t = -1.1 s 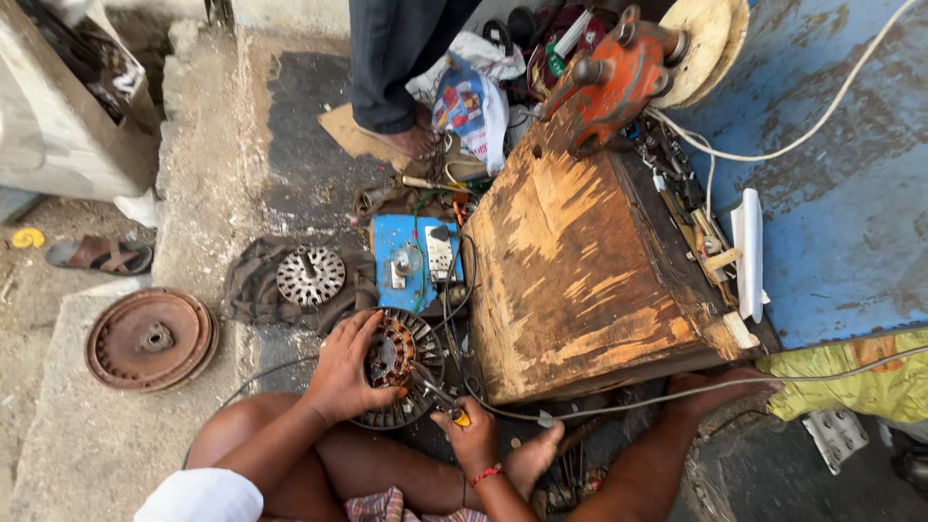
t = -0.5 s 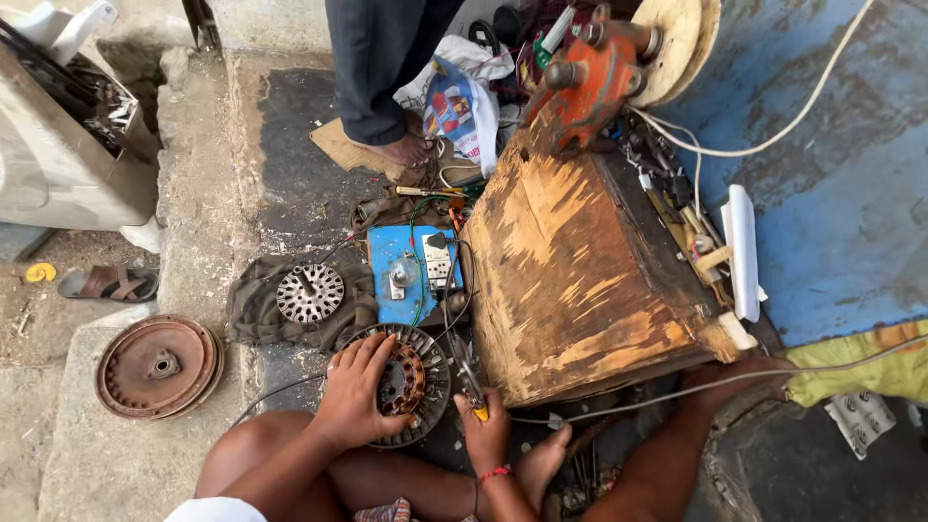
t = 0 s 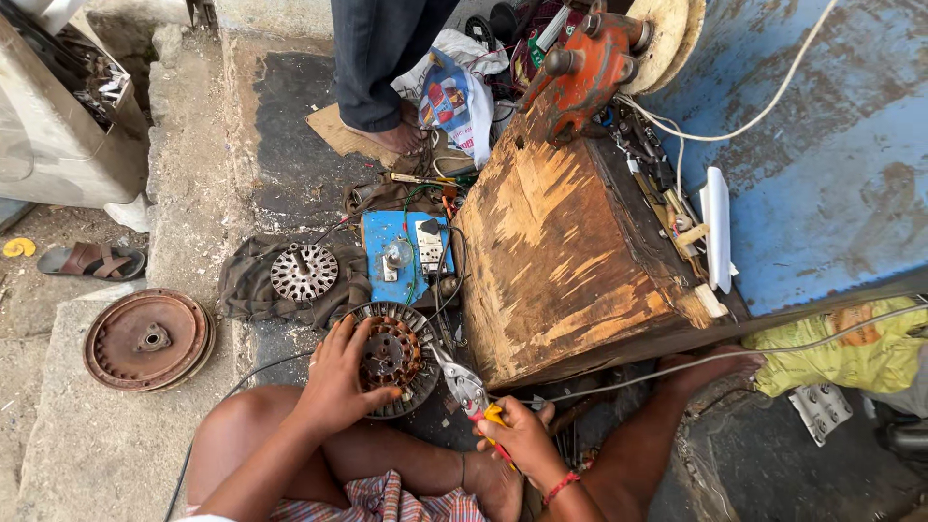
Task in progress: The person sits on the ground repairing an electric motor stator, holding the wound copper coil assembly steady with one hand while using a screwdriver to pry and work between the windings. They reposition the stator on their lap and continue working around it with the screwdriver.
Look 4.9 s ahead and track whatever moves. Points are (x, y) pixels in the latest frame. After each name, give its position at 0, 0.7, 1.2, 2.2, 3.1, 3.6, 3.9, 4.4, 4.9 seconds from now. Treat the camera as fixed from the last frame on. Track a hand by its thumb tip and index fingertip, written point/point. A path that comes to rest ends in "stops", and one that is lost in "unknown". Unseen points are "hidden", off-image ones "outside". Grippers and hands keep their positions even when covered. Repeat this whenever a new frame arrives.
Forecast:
snips with yellow and red handles: (476, 399) (477, 399) (473, 402) (455, 415) (457, 407) (450, 416) (447, 410) (447, 407) (457, 406)
left hand: (395, 393)/(368, 314) (391, 396)/(377, 342) (396, 382)/(380, 338) (389, 312)/(393, 310) (386, 311)/(386, 310) (388, 315)/(385, 311) (390, 307)/(386, 302) (397, 309)/(393, 306) (394, 313)/(392, 311)
right hand: (482, 423)/(484, 417) (494, 421)/(493, 406) (490, 420)/(502, 396) (462, 441)/(476, 422) (466, 429)/(482, 410) (451, 432)/(467, 415) (451, 435)/(466, 434) (458, 431)/(482, 431) (466, 429)/(487, 426)

